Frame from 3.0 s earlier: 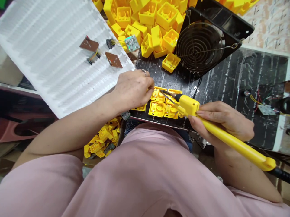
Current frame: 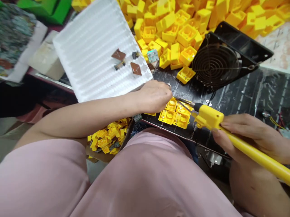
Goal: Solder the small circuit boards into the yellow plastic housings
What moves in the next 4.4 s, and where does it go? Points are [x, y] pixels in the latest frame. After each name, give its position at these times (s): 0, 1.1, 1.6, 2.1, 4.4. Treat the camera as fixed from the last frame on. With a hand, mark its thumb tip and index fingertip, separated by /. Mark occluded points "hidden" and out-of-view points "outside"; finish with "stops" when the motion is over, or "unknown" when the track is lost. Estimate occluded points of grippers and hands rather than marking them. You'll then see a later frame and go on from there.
yellow soldering gun: hidden [226, 129] [230, 126] [231, 119] [216, 160]
brown circuit board with wired parts: hidden [153, 56] [191, 115] [171, 113] hidden
left hand: [161, 99]/[159, 102] [153, 48]/[139, 51] [166, 76]/[154, 83] [174, 121]/[161, 117] [157, 108]/[155, 108]

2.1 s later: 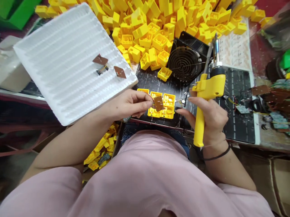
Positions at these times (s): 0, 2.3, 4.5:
yellow soldering gun: [203, 99] [200, 135] hidden
left hand: [162, 109]/[150, 109] [146, 105]/[143, 107] [147, 109]/[142, 112]
right hand: [175, 111]/[185, 99] [177, 126]/[185, 127] unknown

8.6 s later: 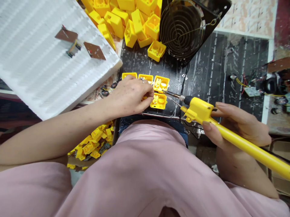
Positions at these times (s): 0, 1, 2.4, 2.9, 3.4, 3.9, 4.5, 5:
yellow soldering gun: [224, 133] [215, 133] [187, 84] [159, 47] [159, 54] [184, 58] [179, 71] [166, 64]
yellow plastic housing: [156, 51] [156, 51] [156, 51] [153, 52] [156, 72] [161, 75] stops
brown circuit board with wired parts: [95, 51] [95, 51] [95, 51] [29, 16] [119, 81] [144, 69] [125, 77] hidden
left hand: [149, 96]/[148, 99] [151, 97]/[148, 98] [88, 48]/[102, 40] outside [120, 66]/[135, 52] [139, 62]/[151, 65] [127, 43]/[133, 65] [140, 74]/[142, 77]
right hand: [200, 119]/[217, 104] [191, 124]/[197, 125] [174, 92]/[165, 90] [156, 58]/[152, 57] [156, 64]/[149, 61] [150, 76]/[153, 56] [150, 92]/[155, 70] [162, 71]/[153, 69]

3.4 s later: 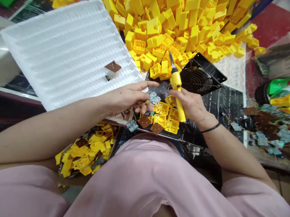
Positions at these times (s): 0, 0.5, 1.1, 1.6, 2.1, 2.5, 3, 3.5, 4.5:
yellow soldering gun: [177, 90] [209, 111] [201, 114] [179, 96] [253, 129] [227, 136] [225, 147] [221, 150] [228, 144]
brown circuit board with wired parts: [146, 106] [177, 108] [161, 109] hidden hidden hidden hidden hidden hidden
left hand: [152, 97]/[159, 85] [174, 103]/[176, 101] [170, 91]/[165, 100] [160, 101]/[159, 102] [167, 101]/[164, 101] [166, 102]/[161, 102] [165, 113]/[160, 114] [170, 112]/[163, 114] [170, 111]/[162, 114]
right hand: [174, 97]/[167, 93] [179, 112]/[192, 107] [175, 122]/[183, 109] [176, 101]/[168, 97] [238, 131]/[245, 110] [206, 128]/[217, 118] [204, 141]/[211, 142] [199, 141]/[207, 143] [213, 140]/[213, 128]

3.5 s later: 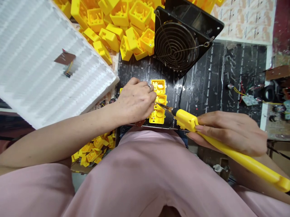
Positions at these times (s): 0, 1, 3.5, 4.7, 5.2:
yellow soldering gun: [213, 140] [221, 134] [195, 111] [197, 117] [194, 113]
brown circuit board with wired parts: [65, 58] [65, 58] [123, 102] [171, 108] [172, 112]
left hand: [153, 100]/[147, 102] [152, 98]/[146, 102] [114, 92]/[121, 102] [181, 108]/[168, 99] [176, 105]/[163, 104]
right hand: [186, 131]/[194, 133] [202, 129]/[201, 114] [165, 115]/[165, 108] [165, 112]/[177, 111] [162, 112]/[177, 108]

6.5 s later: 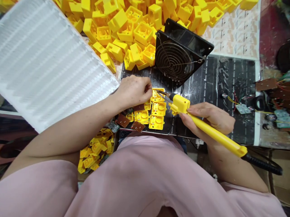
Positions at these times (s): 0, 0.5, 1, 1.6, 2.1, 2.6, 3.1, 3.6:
yellow soldering gun: [199, 124] [208, 127] [208, 124] [208, 121] [197, 121] [206, 119] [208, 121] [213, 125]
right hand: [178, 114]/[187, 116] [181, 121]/[190, 121] unknown

